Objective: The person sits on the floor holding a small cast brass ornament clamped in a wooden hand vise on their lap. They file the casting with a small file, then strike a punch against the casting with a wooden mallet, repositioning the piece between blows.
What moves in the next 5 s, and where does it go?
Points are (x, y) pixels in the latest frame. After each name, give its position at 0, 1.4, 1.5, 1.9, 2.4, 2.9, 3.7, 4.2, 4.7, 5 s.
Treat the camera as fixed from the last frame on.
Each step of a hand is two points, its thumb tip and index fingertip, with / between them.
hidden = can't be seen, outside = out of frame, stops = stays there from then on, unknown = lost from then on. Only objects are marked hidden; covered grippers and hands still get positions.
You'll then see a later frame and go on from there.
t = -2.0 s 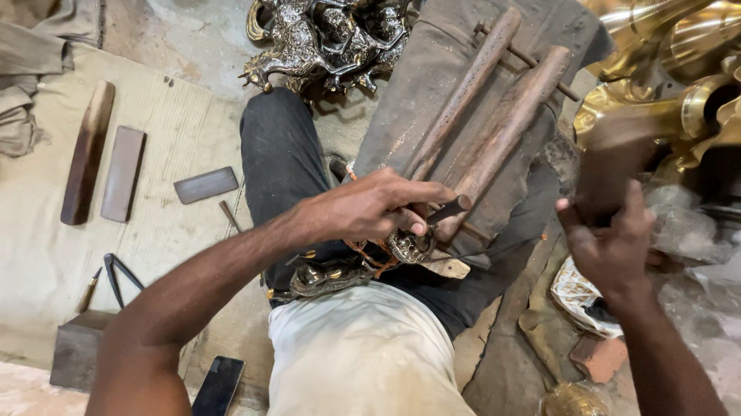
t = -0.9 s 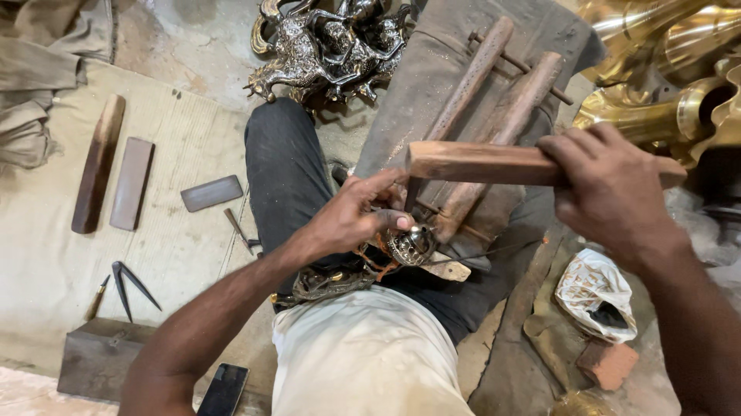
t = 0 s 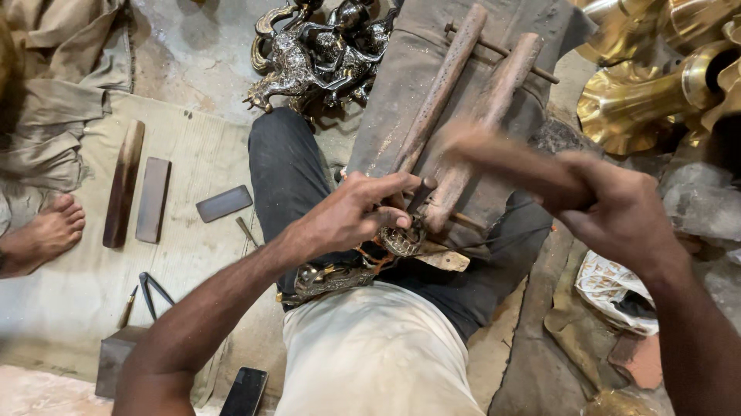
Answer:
wooden mallet bar: (533, 171) (537, 217) (546, 213) (537, 216) (537, 204) (529, 228) (619, 197) (590, 215) (533, 237) (555, 224)
dark metal punch: (419, 196) (422, 204) (432, 207) (436, 212) (436, 214) (431, 211) (441, 220) (444, 219) (438, 221) (446, 231)
left hand: (409, 220)/(422, 181) (410, 225)/(429, 194) (411, 226)/(437, 197) (406, 224)/(440, 200) (398, 219)/(442, 196) (408, 221)/(440, 200) (414, 238)/(443, 207) (407, 236)/(443, 208) (425, 240)/(446, 205) (408, 253)/(445, 214)
right hand: (554, 207)/(559, 161) (542, 251)/(557, 208) (546, 251)/(565, 202) (557, 245)/(564, 214) (545, 248)/(550, 209) (546, 262)/(558, 218) (552, 239)/(591, 213) (550, 250)/(590, 214) (550, 270)/(564, 226) (570, 239)/(589, 208)

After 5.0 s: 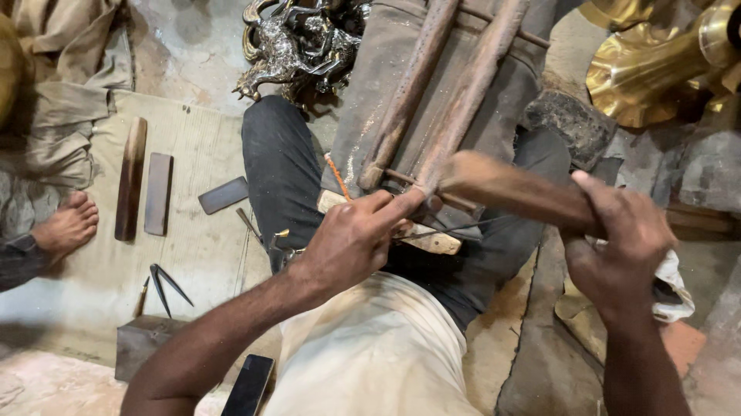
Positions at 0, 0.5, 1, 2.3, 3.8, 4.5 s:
wooden mallet bar: (544, 199) (540, 200) (538, 203) (650, 164) (536, 234) (523, 231)
dark metal punch: (424, 209) (418, 210) (420, 211) (431, 211) (409, 231) (406, 229)
left hand: (387, 234)/(421, 190) (387, 229)/(420, 187) (392, 226)/(423, 189) (387, 234)/(430, 191) (376, 239)/(424, 212) (388, 233)/(414, 209)
right hand: (563, 215)/(578, 178) (564, 206)/(564, 180) (560, 215)/(561, 189) (553, 202)/(578, 184) (539, 256)/(567, 227) (568, 251)/(559, 211)

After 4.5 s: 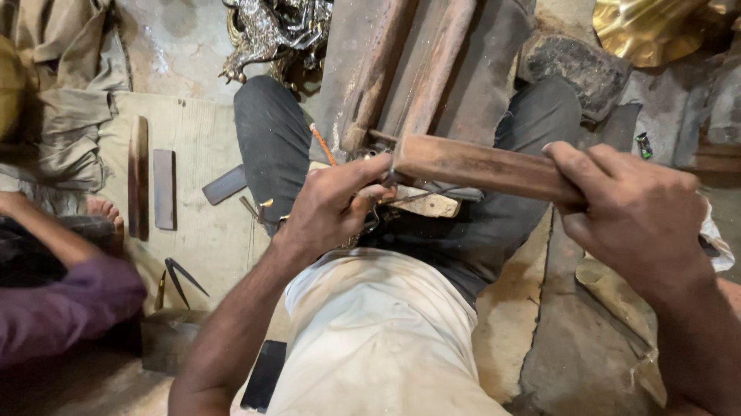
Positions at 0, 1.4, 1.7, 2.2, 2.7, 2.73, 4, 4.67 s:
wooden mallet bar: (521, 176) (525, 156) (524, 141) (517, 164) (556, 87) (641, 43) (550, 22) (512, 88)
dark metal punch: (389, 183) (385, 176) (385, 177) (378, 181) (370, 169) (369, 169) (371, 165) (372, 164)
left hand: (373, 191)/(394, 158) (366, 191)/(387, 154) (359, 196)/(391, 156) (365, 194)/(393, 159) (357, 178)/(371, 149) (356, 178)/(371, 149) (356, 178)/(368, 142) (353, 181)/(367, 143)
right hand: (574, 194)/(558, 146) (543, 177)/(540, 125) (538, 171)/(550, 116) (567, 164)/(542, 121) (567, 108)/(559, 72) (565, 106)/(559, 71) (546, 70)/(559, 35) (549, 72)/(542, 56)

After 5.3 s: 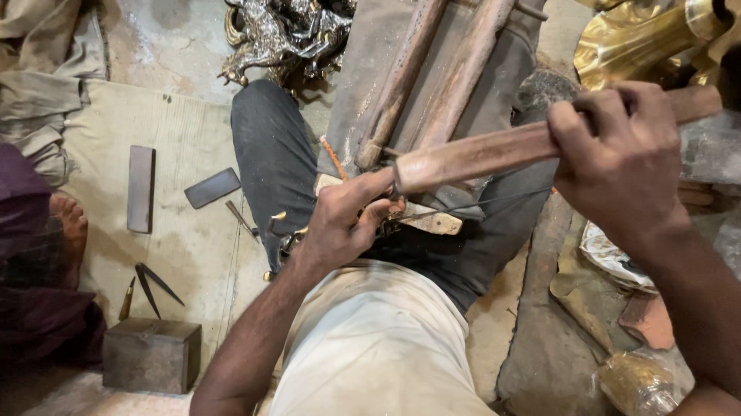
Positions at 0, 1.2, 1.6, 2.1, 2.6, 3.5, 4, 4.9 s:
wooden mallet bar: (544, 141) (471, 102) (483, 80) (509, 112) (555, 55) (536, 84) (565, 60) (483, 112)
dark metal punch: (394, 192) (373, 175) (378, 178) (390, 175) (397, 167) (401, 166) (403, 168) (368, 162)
left hand: (376, 204)/(400, 168) (378, 193)/(377, 156) (375, 196)/(383, 159) (381, 193)/(382, 163) (380, 194)/(394, 151) (379, 197)/(395, 149) (371, 197)/(398, 151) (368, 186)/(369, 153)
right hand: (554, 122)/(562, 113) (486, 133)/(492, 99) (525, 105)/(528, 72) (549, 115)/(538, 78) (534, 100)/(556, 69) (539, 105)/(549, 76) (538, 113)/(565, 65) (531, 151)/(518, 98)

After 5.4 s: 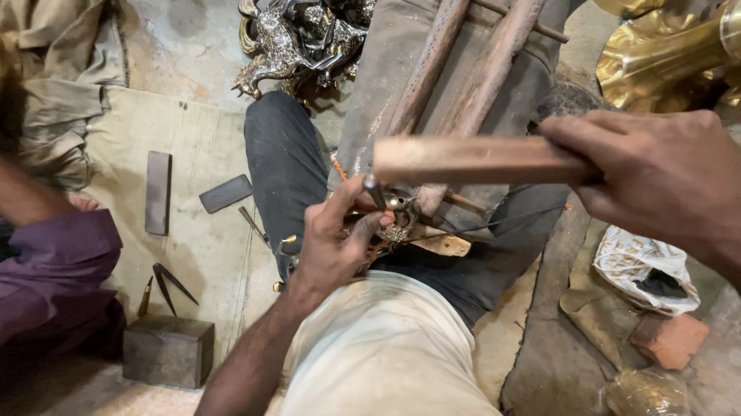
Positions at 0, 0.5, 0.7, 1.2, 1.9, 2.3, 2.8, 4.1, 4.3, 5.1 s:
wooden mallet bar: (515, 159) (536, 129) (539, 133) (542, 132) (535, 144) (525, 138) (507, 95) (532, 123) (538, 127) (512, 133)
dark metal punch: (375, 193) (381, 190) (382, 191) (384, 193) (389, 197) (351, 176) (370, 184) (382, 187) (383, 182) (386, 173)
left hand: (386, 214)/(381, 181) (381, 213)/(378, 171) (382, 212)/(380, 170) (379, 214)/(383, 173) (382, 216)/(385, 178) (374, 203)/(362, 174) (381, 208)/(377, 174) (383, 208)/(382, 166) (386, 206)/(385, 165) (384, 197)/(383, 155)
right hand: (570, 176)/(554, 132) (571, 135)/(554, 99) (571, 138)/(559, 104) (569, 138)/(559, 103) (569, 155)/(554, 115) (570, 156)/(562, 109) (552, 137)/(539, 86) (570, 133)/(552, 95) (579, 142)/(561, 99) (560, 155)/(558, 123)

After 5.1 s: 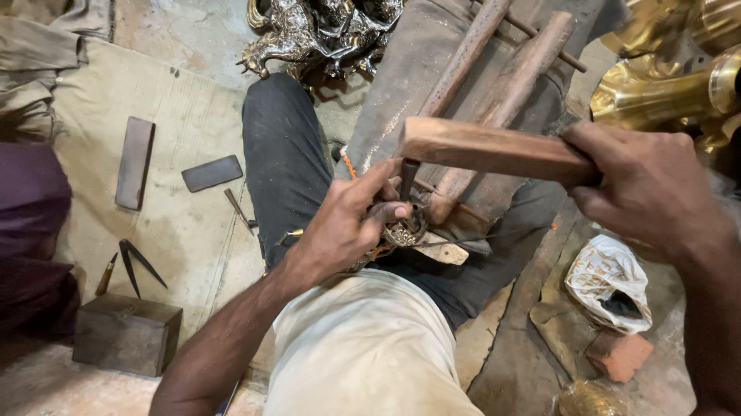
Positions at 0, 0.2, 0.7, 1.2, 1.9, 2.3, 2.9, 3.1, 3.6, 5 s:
wooden mallet bar: (527, 156) (529, 160) (534, 157) (536, 151) (529, 166) (546, 133) (537, 128) (545, 122) (547, 129) (545, 142)
dark metal punch: (408, 180) (408, 182) (409, 180) (409, 180) (404, 180) (402, 172) (401, 167) (410, 166) stops
left hand: (403, 204)/(408, 162) (404, 207)/(410, 161) (404, 208)/(407, 163) (406, 209)/(414, 163) (400, 206)/(399, 176) (401, 205)/(406, 153) (399, 201)/(404, 155) (403, 202)/(408, 154) (404, 198)/(412, 149) (402, 199)/(417, 148)
right hand: (569, 184)/(572, 153) (580, 188)/(585, 174) (582, 190)/(586, 169) (577, 176)/(581, 163) (586, 196)/(581, 164) (578, 157)/(580, 108) (583, 150)/(564, 106) (575, 137)/(573, 102) (586, 149)/(570, 112) (585, 172)/(574, 132)

